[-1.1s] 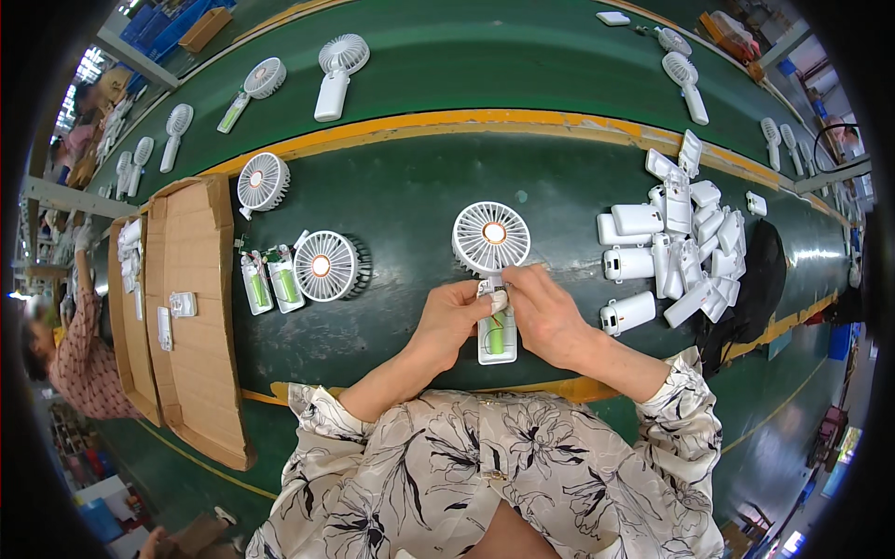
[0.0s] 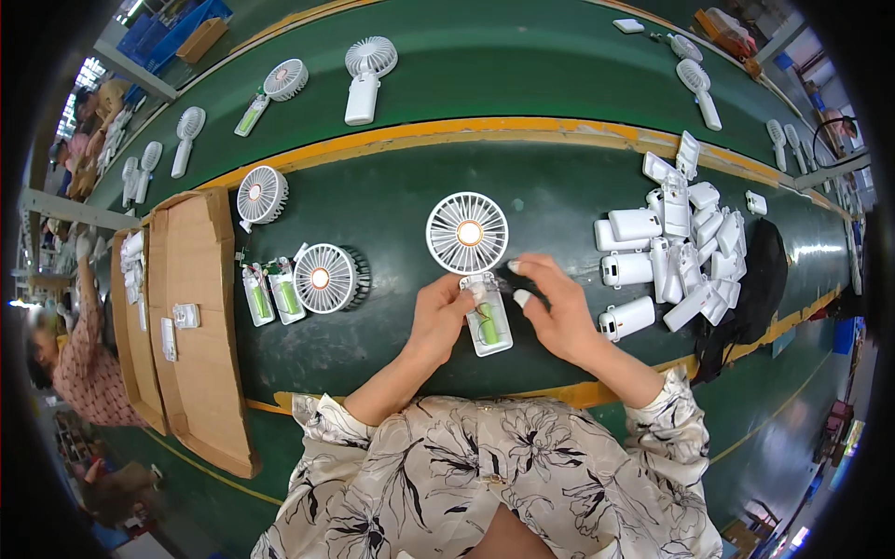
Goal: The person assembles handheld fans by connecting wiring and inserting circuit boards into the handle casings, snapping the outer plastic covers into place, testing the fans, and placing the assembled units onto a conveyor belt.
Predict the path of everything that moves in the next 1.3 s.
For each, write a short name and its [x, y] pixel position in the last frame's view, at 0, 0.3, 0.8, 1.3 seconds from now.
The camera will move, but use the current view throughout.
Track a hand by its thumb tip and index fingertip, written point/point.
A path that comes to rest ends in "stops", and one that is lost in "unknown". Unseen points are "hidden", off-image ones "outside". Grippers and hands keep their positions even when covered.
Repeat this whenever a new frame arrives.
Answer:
right hand: [527, 299]/[518, 274] [526, 307]/[513, 267] [524, 318]/[518, 275] [528, 326]/[510, 290]

